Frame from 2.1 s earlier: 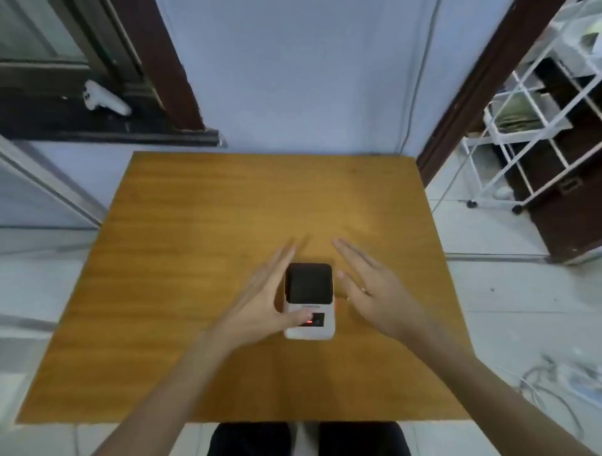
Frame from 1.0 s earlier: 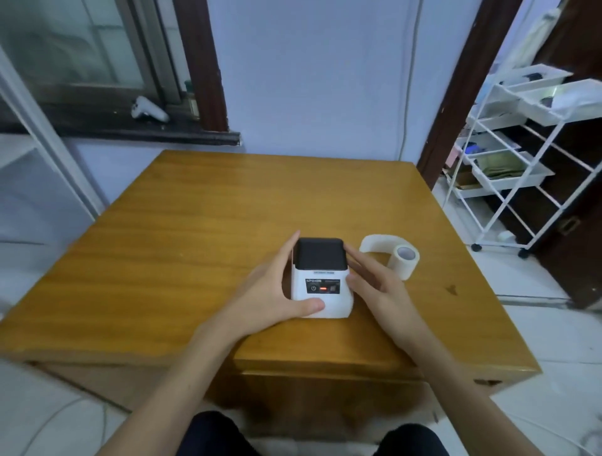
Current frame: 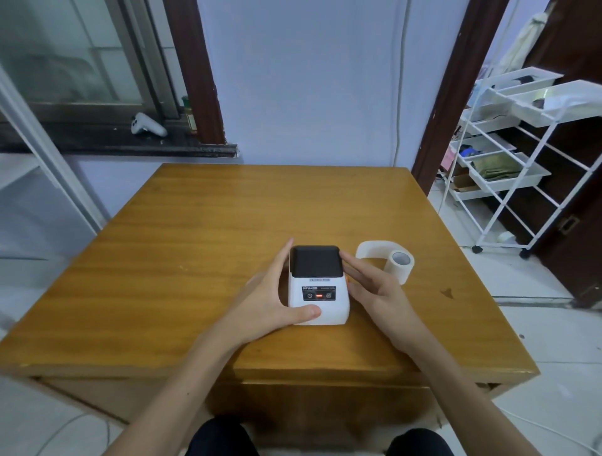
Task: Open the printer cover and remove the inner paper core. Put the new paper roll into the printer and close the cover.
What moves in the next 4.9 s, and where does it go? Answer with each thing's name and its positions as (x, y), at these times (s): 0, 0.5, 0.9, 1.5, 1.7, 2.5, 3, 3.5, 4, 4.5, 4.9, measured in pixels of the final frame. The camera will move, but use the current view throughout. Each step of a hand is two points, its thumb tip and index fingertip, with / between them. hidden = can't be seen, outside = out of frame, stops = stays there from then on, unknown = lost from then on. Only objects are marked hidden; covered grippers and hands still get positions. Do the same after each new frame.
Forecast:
black printer cover: (316, 261) (316, 261) (316, 261) (316, 256) (316, 238) (315, 228) stops
small white paper core: hidden hidden hidden hidden (315, 272) (312, 271) (323, 251) (432, 271) hidden hidden hidden
right hand: (349, 284)/(340, 252) (347, 288)/(346, 249) (348, 290)/(351, 242) (344, 264)/(338, 240) (342, 229)/(331, 238) (313, 274)/(308, 268) (329, 247)/(320, 246) (426, 265)/(434, 269) (388, 265)/(399, 263) (386, 256)/(381, 253) (387, 256)/(382, 254)

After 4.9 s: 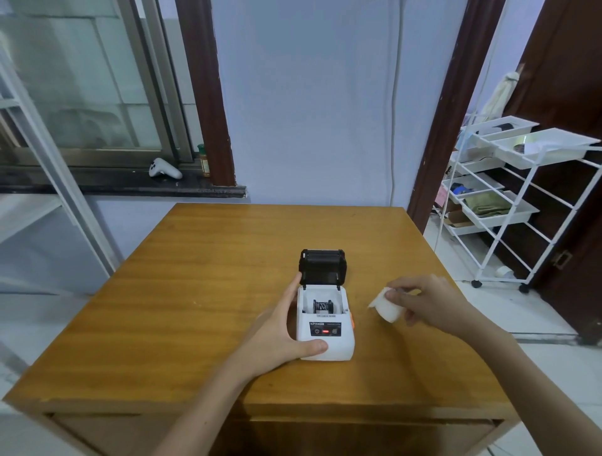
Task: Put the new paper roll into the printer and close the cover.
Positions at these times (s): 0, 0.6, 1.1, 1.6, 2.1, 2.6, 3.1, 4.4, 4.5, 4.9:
black printer cover: (323, 267) (323, 267) (323, 267) (323, 267) (323, 267) (323, 267) (323, 267) (322, 269) (321, 275) (320, 290)
white paper roll: (389, 305) (335, 282) (322, 295) (323, 304) (322, 304) (323, 304) (322, 306) (322, 303) (322, 303) hidden
left hand: (332, 348)/(303, 270) (329, 346)/(323, 306) (328, 346)/(315, 304) (330, 347)/(313, 304) (329, 346)/(313, 306) (329, 346)/(312, 306) (331, 348)/(316, 291) (328, 349)/(323, 309) (328, 349)/(323, 308) (325, 343)/(323, 313)
right hand: (388, 292)/(383, 290) (338, 270)/(330, 274) (323, 284)/(316, 285) (326, 299)/(324, 301) (328, 301)/(324, 302) (325, 299)/(324, 300) (326, 303)/(322, 299) (337, 250)/(323, 252) (337, 262)/(325, 261) (335, 293)/(322, 284)

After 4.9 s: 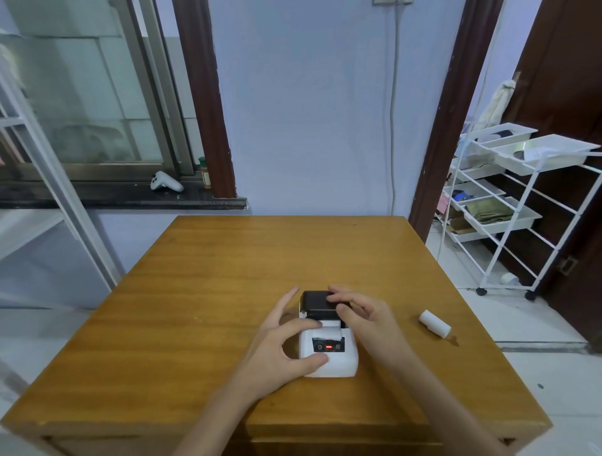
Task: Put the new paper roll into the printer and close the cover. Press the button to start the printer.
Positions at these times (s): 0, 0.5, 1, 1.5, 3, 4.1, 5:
left hand: (328, 359)/(326, 328) (314, 341)/(317, 324) (314, 313)/(304, 293) (312, 315)/(302, 285) (302, 310)/(301, 289) stops
right hand: (338, 307)/(324, 298) (335, 310)/(328, 291) (334, 316)/(334, 289) (333, 319)/(337, 283) (347, 316)/(343, 289) (347, 317)/(343, 289) (338, 334)/(342, 288)

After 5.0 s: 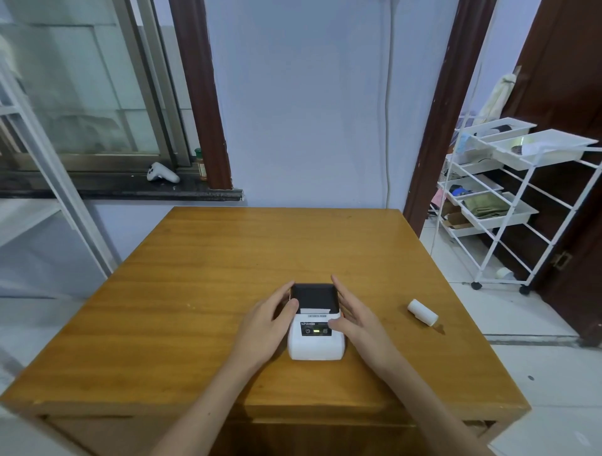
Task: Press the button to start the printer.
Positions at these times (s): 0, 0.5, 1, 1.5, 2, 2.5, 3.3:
right hand: (326, 321)/(331, 277) (323, 325)/(328, 274) (337, 299)/(334, 277) stops

